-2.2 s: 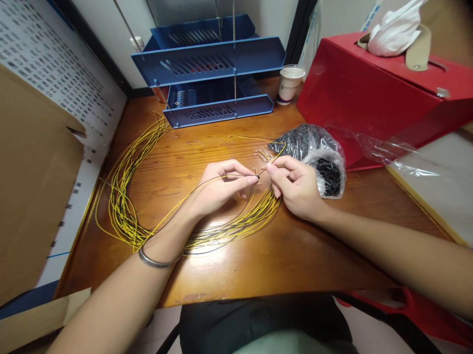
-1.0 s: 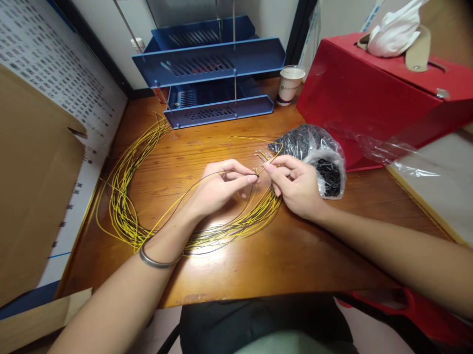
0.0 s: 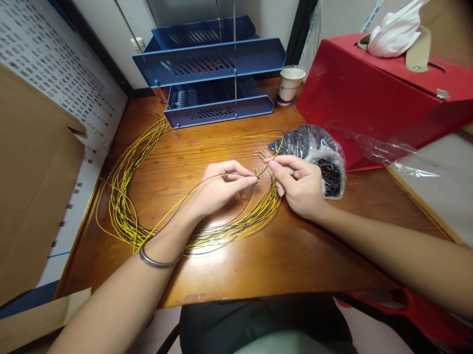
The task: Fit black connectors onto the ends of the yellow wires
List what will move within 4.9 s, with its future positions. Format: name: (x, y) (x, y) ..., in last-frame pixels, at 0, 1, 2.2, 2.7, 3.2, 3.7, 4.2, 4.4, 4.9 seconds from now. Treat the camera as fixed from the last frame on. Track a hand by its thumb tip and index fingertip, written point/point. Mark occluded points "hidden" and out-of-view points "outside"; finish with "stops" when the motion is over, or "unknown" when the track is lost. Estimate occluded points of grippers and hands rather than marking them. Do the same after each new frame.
yellow and black wire pair: (200, 184) (200, 188) (207, 196) (207, 196) (206, 198) (208, 199) (216, 205) stops
small black connector: (257, 177) (257, 178) (252, 171) (252, 170) (251, 169) (253, 171) stops
left hand: (260, 181)/(252, 181) (262, 182)/(253, 182) (253, 176)/(251, 174) (253, 174)/(251, 174) (252, 174)/(250, 172) (253, 176)/(251, 174) stops
right hand: (268, 162)/(264, 165) (266, 164)/(266, 172) (265, 167)/(264, 176) (265, 167)/(260, 173) (265, 163)/(266, 174) (262, 166)/(267, 172) (257, 172)/(263, 174) (257, 173)/(260, 174) (260, 170)/(263, 171)

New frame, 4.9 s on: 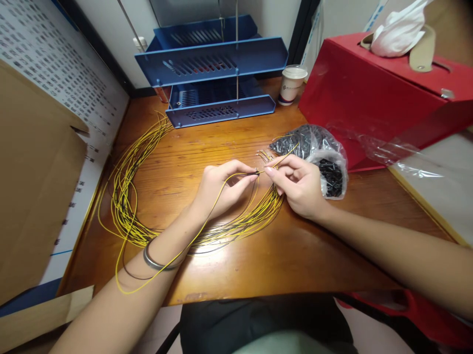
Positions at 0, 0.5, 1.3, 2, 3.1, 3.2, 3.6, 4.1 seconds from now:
yellow and black wire pair: (215, 205) (213, 204) (213, 208) (208, 209) (221, 213) stops
small black connector: (256, 173) (256, 172) (254, 169) (256, 172) (252, 169) (253, 169) (250, 167) (249, 165)
left hand: (257, 177)/(255, 175) (256, 177)/(255, 175) (255, 175)/(253, 174) (257, 177)/(255, 176) (253, 174)/(252, 173) (253, 175)/(252, 173) (252, 172)/(249, 170) (251, 171)/(247, 169)

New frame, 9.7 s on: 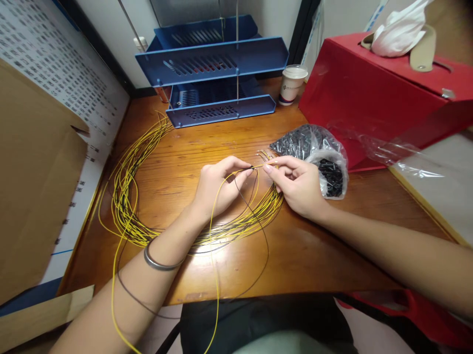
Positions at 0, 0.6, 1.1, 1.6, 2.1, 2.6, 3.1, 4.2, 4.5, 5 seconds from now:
yellow and black wire pair: (211, 218) (209, 218) (205, 219) (203, 219) (203, 219) (202, 219) (199, 221) stops
right hand: (264, 168)/(264, 170) (263, 169)/(264, 171) (262, 171)/(261, 171) (260, 173)/(259, 172) (260, 171)/(261, 175) (260, 172)/(260, 175) (261, 173)/(258, 177) (259, 174)/(260, 176) (259, 174)/(261, 176) (258, 178)/(253, 172)

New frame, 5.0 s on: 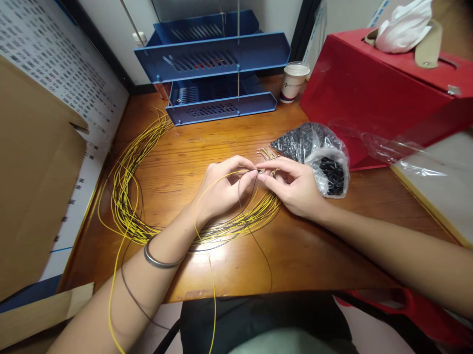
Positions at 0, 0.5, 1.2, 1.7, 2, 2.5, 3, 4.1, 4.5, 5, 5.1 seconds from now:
yellow and black wire pair: (196, 220) (197, 209) (162, 195) (192, 173) (160, 201) (159, 225) (161, 222) (151, 192) stops
small black connector: (258, 171) (263, 170) (296, 216) (369, 284) (277, 207) (278, 159) (276, 158) (264, 111) (262, 115) (259, 121) (259, 121)
left hand: (259, 173)/(256, 173) (225, 132)/(236, 159) (187, 113)/(214, 154) (179, 113)/(188, 140) (213, 124)/(197, 144) (121, 152)/(112, 161) (154, 148)/(144, 141) (228, 163)/(224, 161) (238, 176)/(226, 173) (244, 174)/(236, 177) (239, 173)/(234, 175)
right hand: (258, 176)/(254, 170) (263, 174)/(267, 171) (295, 219)/(292, 217) (351, 267)/(335, 261) (278, 207)/(275, 206) (278, 164)/(274, 164) (280, 163)/(271, 160) (265, 110)/(261, 114) (251, 134)/(249, 135) (266, 183)/(266, 186) (271, 176)/(269, 175)

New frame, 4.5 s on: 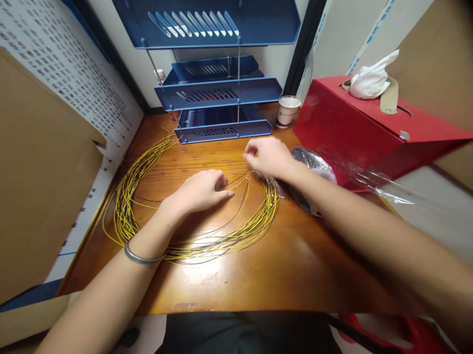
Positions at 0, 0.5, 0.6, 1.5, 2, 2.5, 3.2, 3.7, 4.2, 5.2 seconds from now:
yellow and black wire pair: hidden hidden hidden hidden (206, 242) (200, 243) (198, 240) (154, 237) (148, 221) (169, 202)
left hand: (233, 193)/(223, 189) (239, 191)/(232, 193) (235, 190)/(230, 191) (227, 190)/(229, 191) (248, 197)/(246, 192) (256, 209)/(251, 219) (250, 199)/(247, 210) (247, 195)/(246, 212) (247, 203)/(243, 221) (248, 198)/(236, 222)
right hand: (247, 155)/(246, 155) (258, 201)/(258, 203) (264, 195)/(262, 194) (270, 191)/(267, 192) (255, 185)/(252, 187) (247, 188)/(246, 188) (244, 187)/(245, 187) (246, 190)/(253, 167) (241, 200)/(237, 179) (238, 210)/(229, 190)

